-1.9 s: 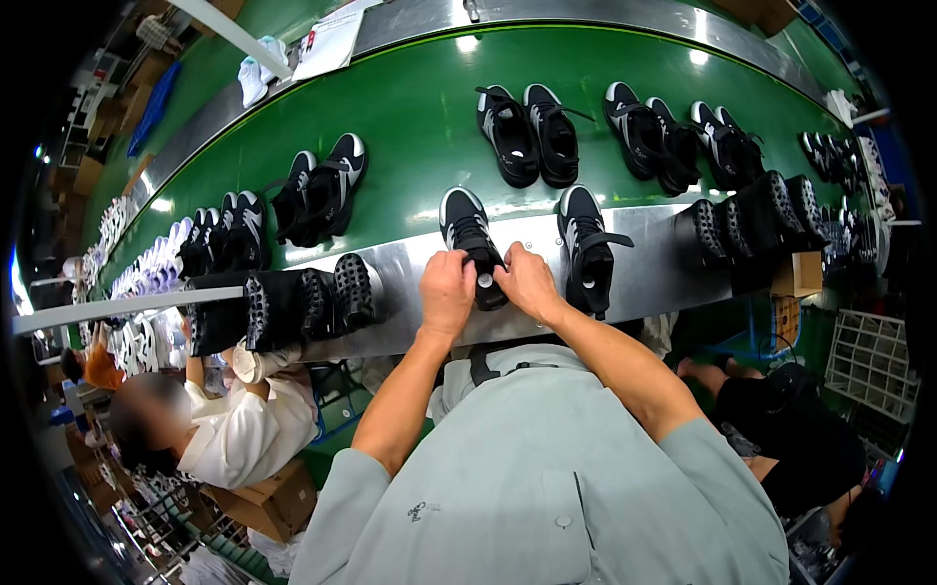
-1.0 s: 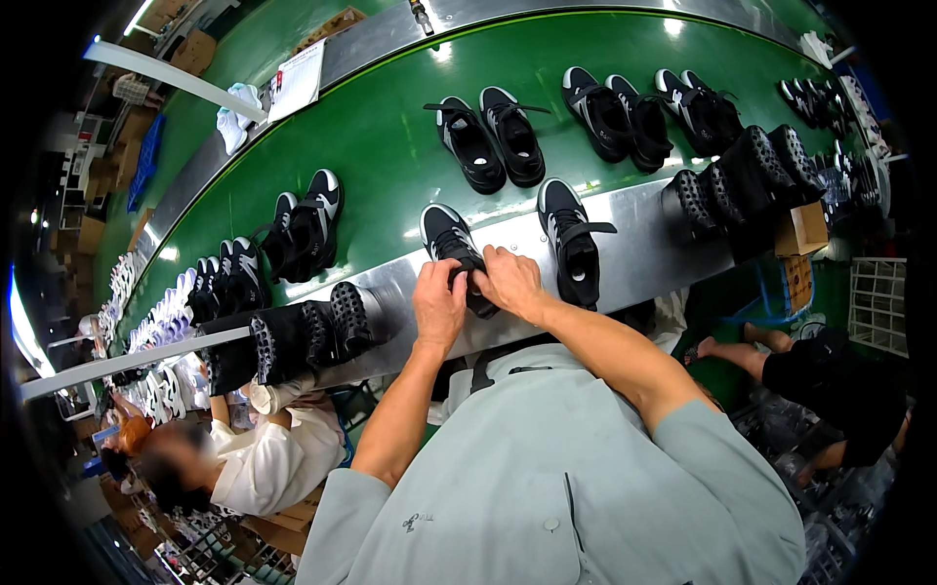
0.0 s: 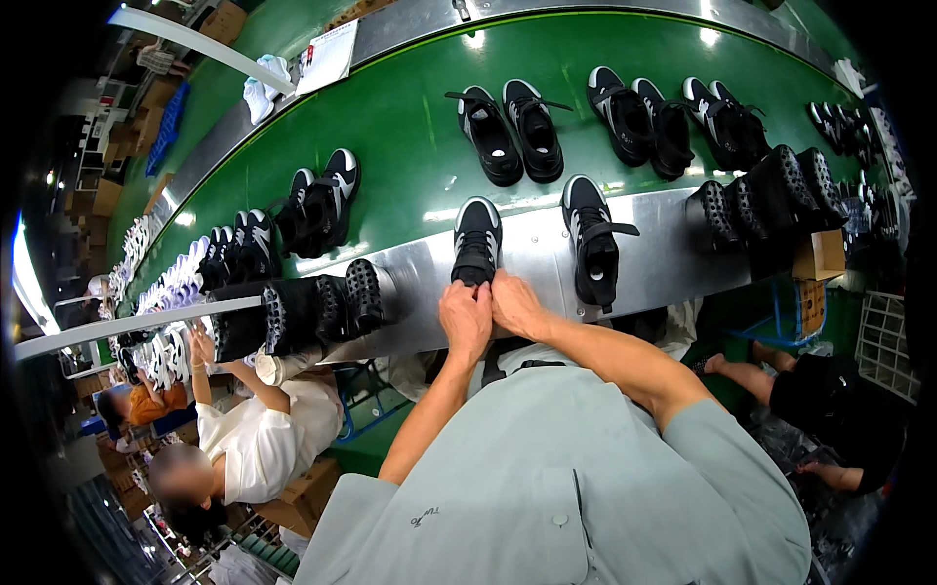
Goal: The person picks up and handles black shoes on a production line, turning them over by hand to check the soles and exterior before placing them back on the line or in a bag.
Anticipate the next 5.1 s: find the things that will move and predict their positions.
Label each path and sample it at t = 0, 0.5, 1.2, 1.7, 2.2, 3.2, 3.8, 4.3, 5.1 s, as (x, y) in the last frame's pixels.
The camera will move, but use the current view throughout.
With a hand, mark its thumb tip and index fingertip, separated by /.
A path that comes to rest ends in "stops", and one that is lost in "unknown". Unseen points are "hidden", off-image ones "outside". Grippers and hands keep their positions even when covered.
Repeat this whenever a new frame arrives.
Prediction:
black and grey sneaker: (476, 252) (476, 253) (485, 254) (485, 254) (485, 254) (485, 254) (485, 254) (489, 249) (438, 199)
black and grey sneaker: (591, 240) (591, 240) (594, 236) (584, 233) (575, 237) (579, 241) (576, 236) (572, 240) (500, 189)
black and grey sneaker: (619, 116) (619, 116) (619, 116) (619, 116) (619, 116) (619, 116) (619, 116) (619, 116) (587, 117)
black and grey sneaker: (663, 127) (663, 127) (663, 127) (663, 127) (663, 127) (663, 127) (663, 127) (663, 127) (629, 115)
left hand: (483, 283)/(476, 287) (466, 291)/(463, 279) (580, 263)/(568, 253) (594, 262)/(575, 269) (571, 253)/(555, 260) (570, 256)/(563, 273) (559, 262)/(562, 248) (507, 322)/(510, 312) (515, 265)/(493, 250)
right hand: (488, 290)/(499, 285) (495, 283)/(508, 275) (613, 264)/(605, 253) (577, 273)/(588, 282) (610, 259)/(606, 265) (585, 262)/(584, 271) (584, 271)/(598, 257) (589, 263)/(587, 251) (609, 169)/(610, 140)

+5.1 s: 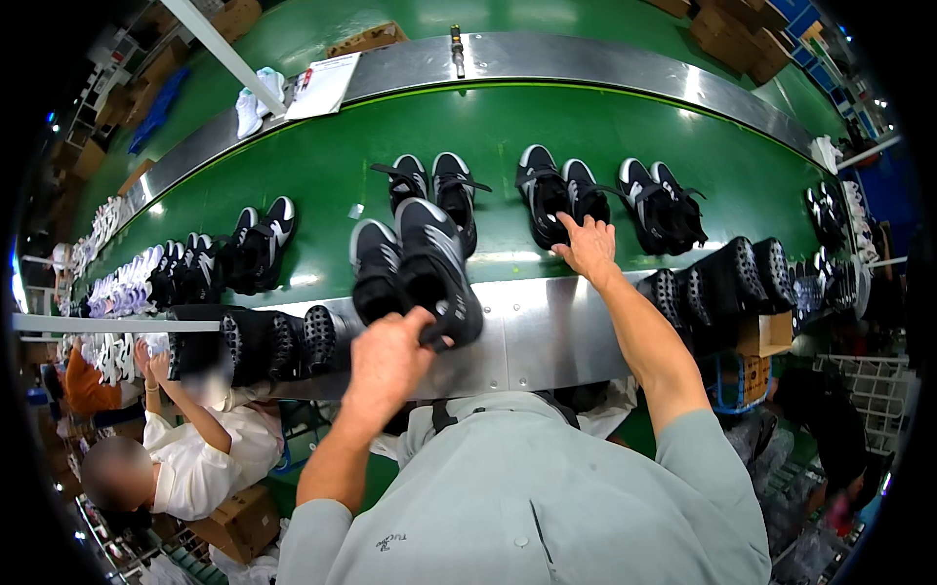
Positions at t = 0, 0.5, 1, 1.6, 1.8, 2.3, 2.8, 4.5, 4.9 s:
black and grey sneaker: (378, 273) (317, 219) (294, 242) stops
black and grey sneaker: (438, 271) (359, 226) (332, 239) stops
black and grey sneaker: (408, 184) (408, 184) (406, 207) (465, 304) (467, 309) (469, 312) (478, 318) stops
black and grey sneaker: (454, 195) (454, 195) (449, 206) (509, 300) (512, 300) (515, 303) (514, 306) (525, 320) (511, 312)
black and grey sneaker: (543, 195) (576, 184) (543, 187) stops
black and grey sneaker: (586, 197) (617, 197) (580, 211) stops
black perforated plastic shoe insert: hidden hidden hidden (695, 297) (695, 297) (695, 294) (542, 353) hidden hidden
black perforated plastic shoe insert: hidden hidden hidden hidden hidden hidden (285, 347) (281, 346) (272, 331)
left hand: (445, 342)/(426, 325) (346, 280)/(344, 252) (466, 245)/(446, 239) (508, 358)/(497, 339) (507, 325)/(503, 307) (507, 323)/(505, 319) (521, 295)/(510, 294) (310, 359)/(295, 357) (296, 359)/(270, 359)
right hand: (558, 247)/(563, 218) (596, 231)/(611, 219) (558, 304)/(563, 297) (587, 341)/(590, 342) (665, 337)/(665, 343) (687, 317)/(710, 316) (558, 369)/(581, 377) (534, 355)/(550, 360) (480, 347)/(493, 339)

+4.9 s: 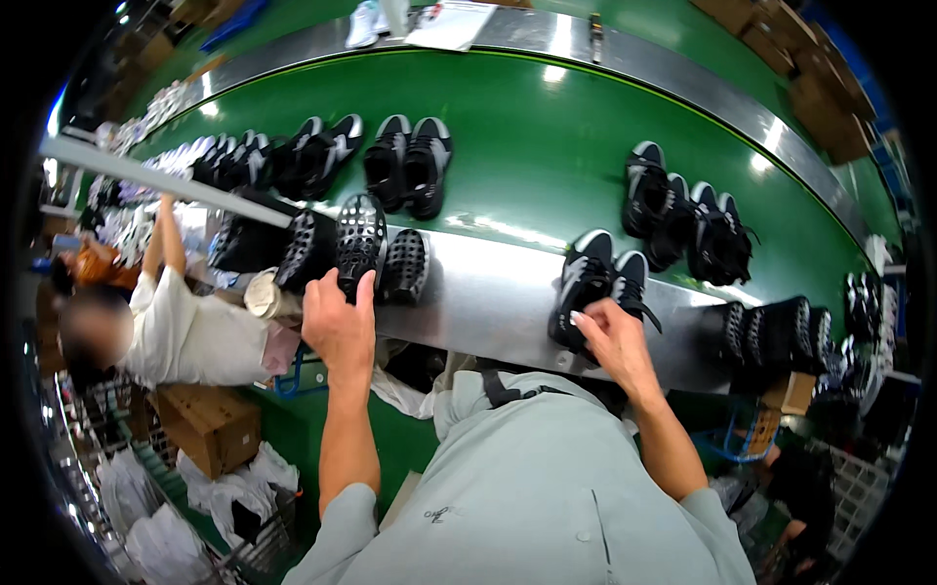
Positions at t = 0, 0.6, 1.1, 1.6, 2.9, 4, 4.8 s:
black and grey sneaker: (583, 287) (583, 287) (582, 289) (577, 284) (561, 283) (573, 312) (555, 350)
black and grey sneaker: (627, 292) (654, 307) stops
black perforated plastic shoe insert: (360, 241) (575, 332) (599, 319) hidden hidden hidden hidden
left hand: (374, 280)/(343, 272) (579, 295)/(577, 280) (580, 293)/(582, 290) (564, 290)/(562, 286) (559, 314)/(564, 309) (527, 305)/(572, 271) (513, 321)/(573, 283)
right hand: (574, 320)/(582, 315) (575, 353)/(605, 326) (598, 339)/(614, 339) (569, 309)/(590, 307) (558, 314)/(573, 315) (601, 311)/(601, 312) (552, 320)/(568, 321)

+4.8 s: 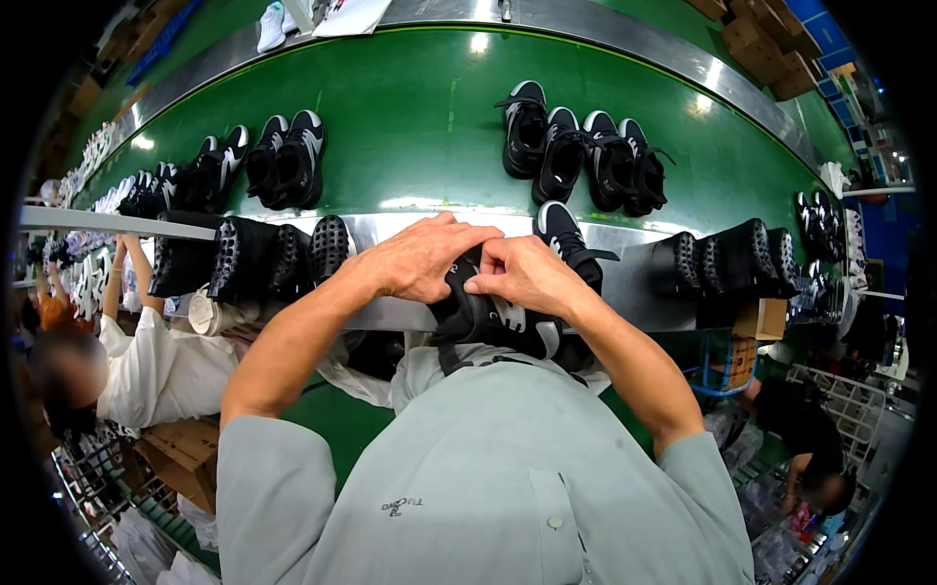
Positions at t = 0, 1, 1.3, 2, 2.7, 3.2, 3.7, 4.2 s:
black and grey sneaker: (486, 310) (446, 230) (456, 232) stops
black and grey sneaker: (570, 252) (570, 252) (587, 258) (589, 253) (576, 251) (567, 251) (557, 245) (557, 246)
left hand: (439, 288)/(497, 238) (445, 250)/(445, 239) (527, 291)/(520, 270) (542, 292)/(527, 287) (533, 269)/(512, 271) (516, 255)/(506, 273) (521, 263)/(508, 269) (509, 263)/(507, 240)
right hand: (479, 280)/(497, 279) (473, 264)/(485, 261) (580, 295)/(594, 291) (546, 293)/(553, 289) (562, 273)/(550, 278) (543, 270)/(541, 282) (528, 278)/(527, 293) (535, 271)/(547, 257)

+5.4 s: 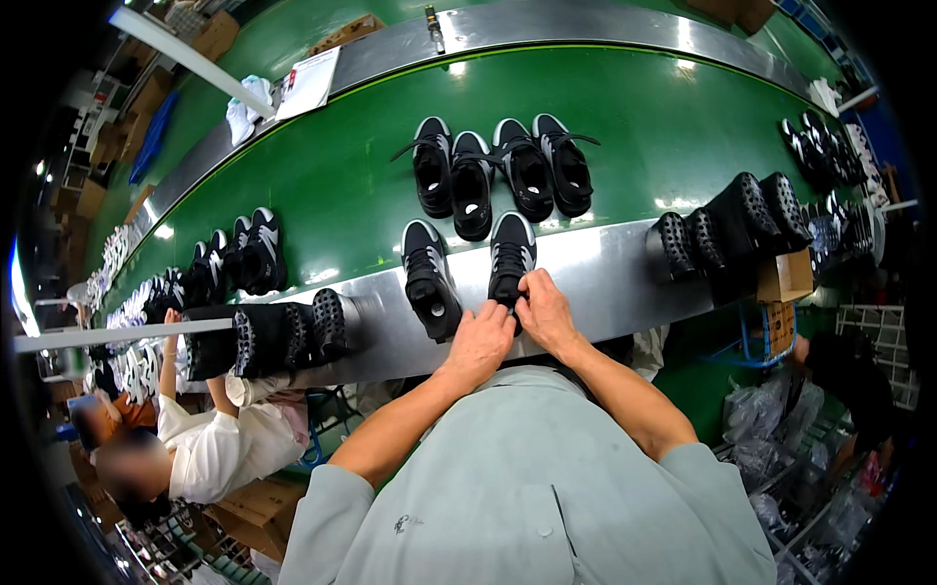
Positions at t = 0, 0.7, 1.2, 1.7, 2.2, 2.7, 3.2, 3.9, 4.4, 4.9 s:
black and grey sneaker: (429, 278) (419, 301) (316, 227) (286, 227) stops
black and grey sneaker: (511, 263) (469, 286) (366, 221) (324, 219) stops
black and grey sneaker: (432, 167) (432, 167) (432, 167) (432, 167) (416, 200) (441, 270) stops
black and grey sneaker: (471, 184) (471, 184) (471, 184) (471, 184) (464, 199) (493, 253) (511, 264) (517, 273) (519, 274) (533, 270)
black and grey sneaker: (523, 170) (523, 170) (517, 173) (583, 147) (546, 146) stops
black and grey sneaker: (564, 164) (564, 164) (557, 157) (619, 152) (587, 165) stops
black perforated plastic shoe insert: hidden hidden hidden hidden hidden (706, 239) (706, 239) (706, 239) (714, 241) (556, 296)
left hand: (503, 341)/(506, 328) (494, 364)/(487, 332) (375, 274)/(359, 260) (364, 262)/(365, 234) (439, 235)/(441, 227) (497, 271)/(489, 261) (512, 279)/(514, 266) (516, 271)/(517, 262) (518, 272)/(519, 263) (546, 279)/(548, 272)
right hand: (521, 301)/(523, 287) (495, 312)/(491, 291) (538, 223)/(534, 186) (589, 182)/(602, 166) (469, 248)/(474, 230) (511, 315)/(515, 287) (531, 271)/(536, 268) (662, 261)/(687, 255) (704, 270)/(727, 275) (555, 311)/(575, 311)

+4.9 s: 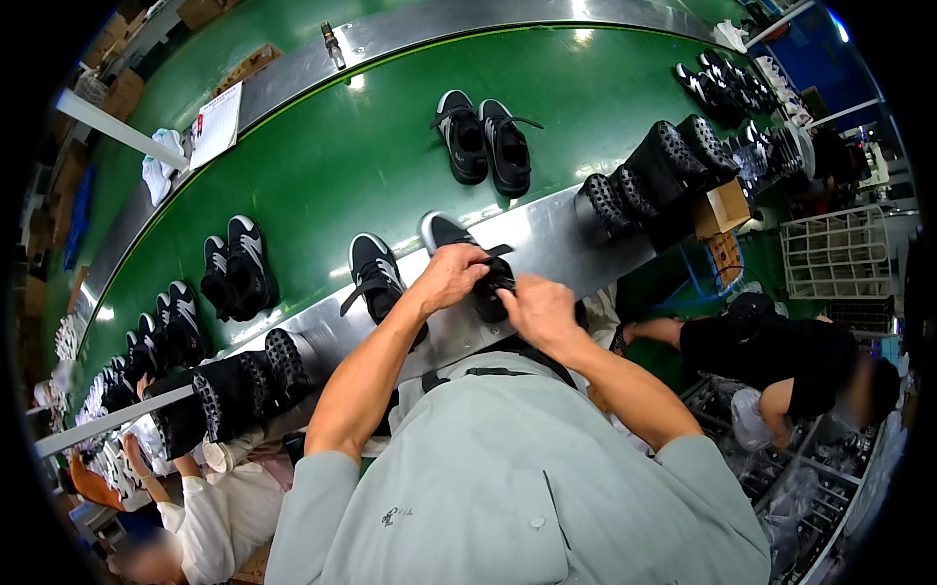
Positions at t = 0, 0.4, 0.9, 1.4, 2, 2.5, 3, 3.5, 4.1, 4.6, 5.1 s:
black and grey sneaker: (382, 285) (382, 285) (382, 285) (406, 279) (408, 272) (408, 272) (408, 272) (405, 280) (402, 279) (369, 301) hidden
black and grey sneaker: (468, 263) (479, 259) (478, 260) (461, 262) (446, 263) (454, 256) (454, 256) (454, 256) (454, 256) (413, 281) hidden
black perforated plastic shoe insert: hidden hidden (257, 384) (257, 384) (248, 387) (413, 347) (450, 333) (437, 293) hidden hidden hidden
left hand: (484, 268)/(485, 261) (486, 292)/(459, 233) (465, 305)/(442, 271) (407, 325)/(390, 307) (268, 407)/(245, 411) (395, 327)/(372, 297) (410, 306)/(399, 291) (417, 292)/(413, 283) (414, 297)/(402, 280) (452, 335)/(435, 318) (354, 253)/(345, 231)
right hand: (501, 296)/(521, 292) (500, 290)/(510, 270) (504, 271)/(505, 264) (483, 286)/(502, 272) (438, 321)/(461, 311) (403, 346)/(397, 343) (460, 353)/(484, 331) (445, 313)/(460, 294) (444, 288)/(447, 283) (461, 290)/(456, 280) (531, 285)/(529, 282)

